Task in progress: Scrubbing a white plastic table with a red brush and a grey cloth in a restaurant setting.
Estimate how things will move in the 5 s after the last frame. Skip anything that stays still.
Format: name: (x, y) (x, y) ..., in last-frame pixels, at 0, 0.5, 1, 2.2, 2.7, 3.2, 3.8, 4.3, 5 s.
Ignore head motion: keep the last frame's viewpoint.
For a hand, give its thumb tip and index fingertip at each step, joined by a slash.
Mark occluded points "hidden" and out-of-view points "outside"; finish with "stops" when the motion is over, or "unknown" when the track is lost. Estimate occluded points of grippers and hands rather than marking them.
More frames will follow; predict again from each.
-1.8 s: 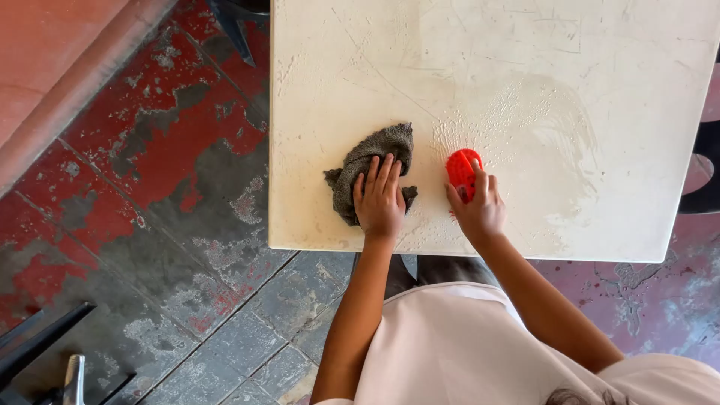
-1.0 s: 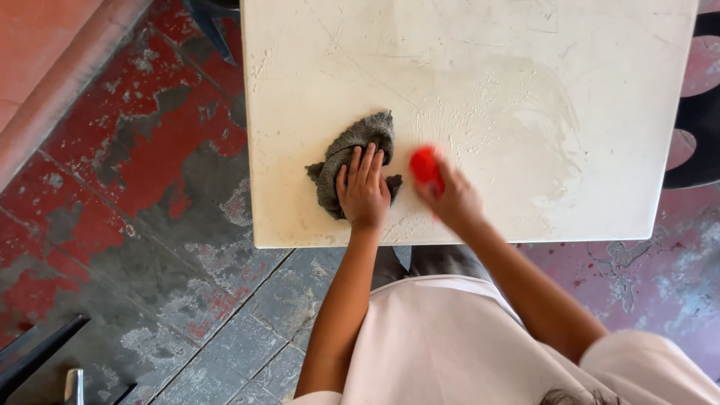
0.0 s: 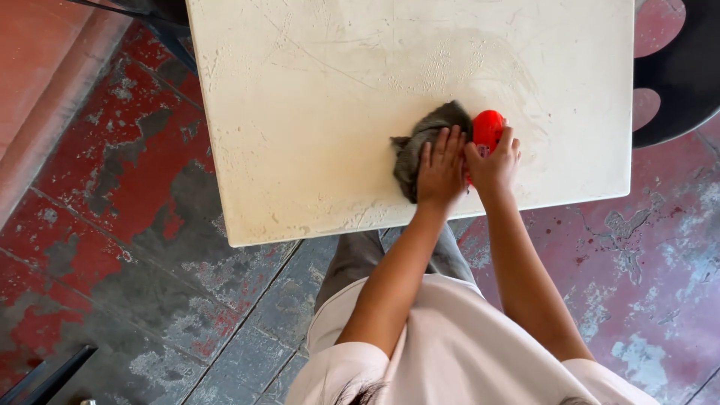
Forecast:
red scrub brush: (486, 144) (433, 165) (357, 178) (329, 134) (320, 162) (374, 153) (359, 148) (282, 150) (300, 193)
grey cloth: (432, 152) (248, 165) (245, 169) (239, 114) (252, 108) (251, 120) (277, 82) (298, 73) (260, 50)
left hand: (465, 162)/(461, 133) (262, 160)/(242, 138) (265, 166)/(247, 144) (262, 112)/(254, 84) (270, 126)/(272, 97) (269, 138)/(277, 112) (288, 107)/(304, 83) (305, 95)/(327, 79) (266, 70)/(287, 59)
right hand: (470, 145)/(506, 122) (415, 166)/(438, 135) (342, 194)/(340, 155) (311, 138)/(332, 104) (306, 160)/(332, 134) (351, 133)/(385, 127) (328, 133)/(362, 129) (292, 138)/(317, 143) (299, 167)/(317, 177)

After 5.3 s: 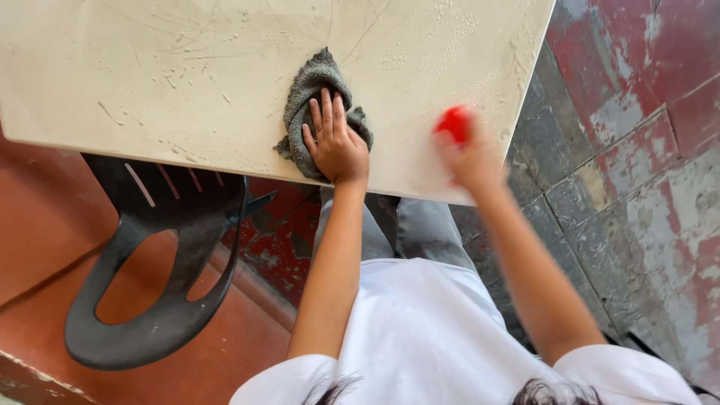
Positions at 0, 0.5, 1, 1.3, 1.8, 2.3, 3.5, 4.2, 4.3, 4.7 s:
red scrub brush: (458, 142) (485, 131) (418, 176) (453, 75) (372, 60) (324, 112) (351, 77) (409, 6) (373, 48) (389, 54)
grey cloth: (322, 117) (324, 126) (309, 154) (305, 151) (267, 135) (245, 116) (271, 99) (276, 94) stops
left hand: (344, 127)/(339, 98) (341, 134)/(341, 109) (326, 159)/(318, 136) (322, 159)/(315, 136) (285, 136)/(263, 109) (266, 115)/(244, 85) (293, 106)/(299, 79) (295, 105)/(299, 76) (294, 106)/(302, 76) (298, 98)/(304, 69)
right hand: (441, 138)/(462, 118) (454, 122)/(476, 111) (399, 176)/(408, 170) (426, 80)/(446, 39) (348, 60)/(359, 21) (312, 113)/(314, 83) (334, 74)/(345, 42) outside (351, 39)/(373, 11) (366, 45)/(384, 21)

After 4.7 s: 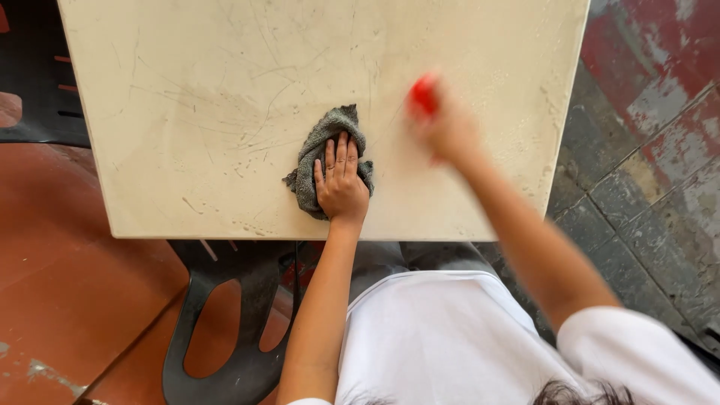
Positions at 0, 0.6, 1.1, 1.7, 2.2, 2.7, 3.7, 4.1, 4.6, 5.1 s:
red scrub brush: (430, 116) (412, 101) (445, 55) (395, 142) (413, 77) (422, 42) (395, 133) (419, 153) (512, 91) (434, 91)
grey cloth: (331, 162) (334, 153) (337, 152) (333, 153) (334, 154) (333, 154) (332, 153) (322, 150) (456, 159) (314, 180)
left hand: (348, 164)/(351, 138) (353, 156)/(356, 130) (352, 155)/(355, 130) (352, 155)/(354, 132) (352, 159)/(354, 133) (349, 155)/(352, 132) (350, 153)/(351, 135) (346, 149)/(340, 123) (473, 169)/(484, 145) (332, 180)/(315, 157)
right hand: (408, 113)/(421, 86) (392, 98)/(403, 72) (412, 62)/(431, 32) (379, 156)/(378, 117) (394, 79)/(406, 50) (391, 46)/(408, 16) (379, 141)/(382, 105) (396, 158)/(402, 118) (491, 80)/(519, 49) (410, 93)/(419, 72)

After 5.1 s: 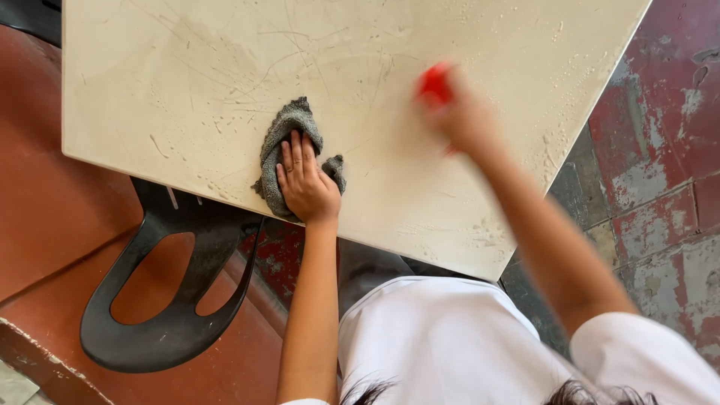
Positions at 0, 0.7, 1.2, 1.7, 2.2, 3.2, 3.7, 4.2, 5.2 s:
red scrub brush: (442, 106) (385, 151) (445, 100) (466, 92) (417, 121) (425, 86) (399, 97) (374, 122) (426, 69)
grey cloth: (296, 158) (294, 156) (294, 156) (295, 158) (309, 143) (338, 79) (335, 76) (333, 76) (346, 144)
left hand: (314, 163)/(303, 134) (313, 162)/(303, 134) (315, 162)/(305, 134) (313, 161)/(304, 134) (329, 152)/(330, 121) (347, 97)/(373, 77) (347, 97)/(370, 78) (346, 99)/(369, 78) (362, 124)/(365, 96)
right hand: (418, 101)/(433, 83) (374, 141)/(394, 99) (422, 88)/(446, 62) (440, 74)/(475, 46) (402, 116)/(446, 93) (420, 79)/(469, 85) (390, 95)/(440, 94) (366, 114)/(405, 111) (436, 124)/(470, 120)

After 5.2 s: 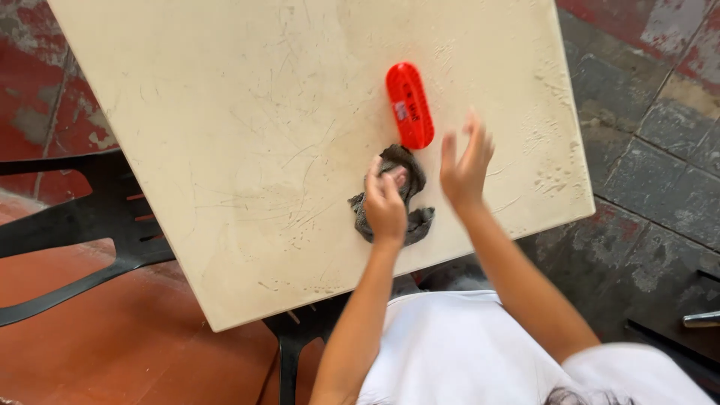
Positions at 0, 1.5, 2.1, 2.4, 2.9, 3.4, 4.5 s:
red scrub brush: (409, 106) (384, 94) (323, 154) (349, 197) (412, 186) (392, 207) (374, 243)
grey cloth: (391, 196) (499, 124) (384, 190) (504, 63) (499, 79) (485, 98) (480, 108)
left hand: (392, 174)/(381, 154) (406, 89)/(373, 67) (342, 149)/(301, 138) (366, 195)/(333, 178) (423, 193)/(412, 176) (410, 213)/(396, 197) (325, 268)/(306, 257)
right hand: (445, 136)/(469, 113) (476, 125)/(517, 86) (379, 212)/(367, 191) (479, 63)/(491, 30) (479, 74)/(493, 42) (464, 99)/(477, 63) (358, 246)/(354, 247)

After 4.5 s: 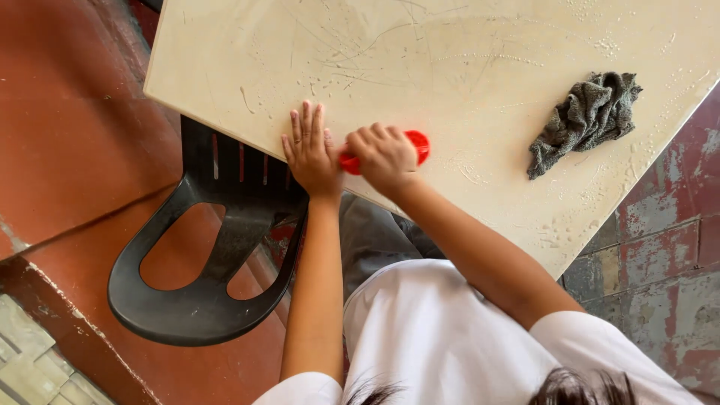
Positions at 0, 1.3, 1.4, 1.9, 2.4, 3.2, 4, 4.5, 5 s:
red scrub brush: (385, 153) (421, 148) (379, 159) (371, 158) (374, 152) (393, 143) (467, 128) (477, 124) (483, 134)
left hand: (324, 133)/(316, 105) (310, 140)/(320, 117) (309, 144)/(320, 122) (300, 141)/(313, 126) (287, 136)/(299, 122) (285, 129)/(294, 117) (289, 127)/(295, 119) (293, 128)/(300, 118) (300, 113)/(307, 108)
right hand: (371, 141)/(367, 139) (400, 144)/(390, 142) (363, 155)/(357, 155) (338, 161)/(340, 160) (347, 151)/(344, 150) (366, 138)/(362, 138) (452, 111)/(452, 116) (443, 109)/(444, 117) (416, 131)/(411, 134)

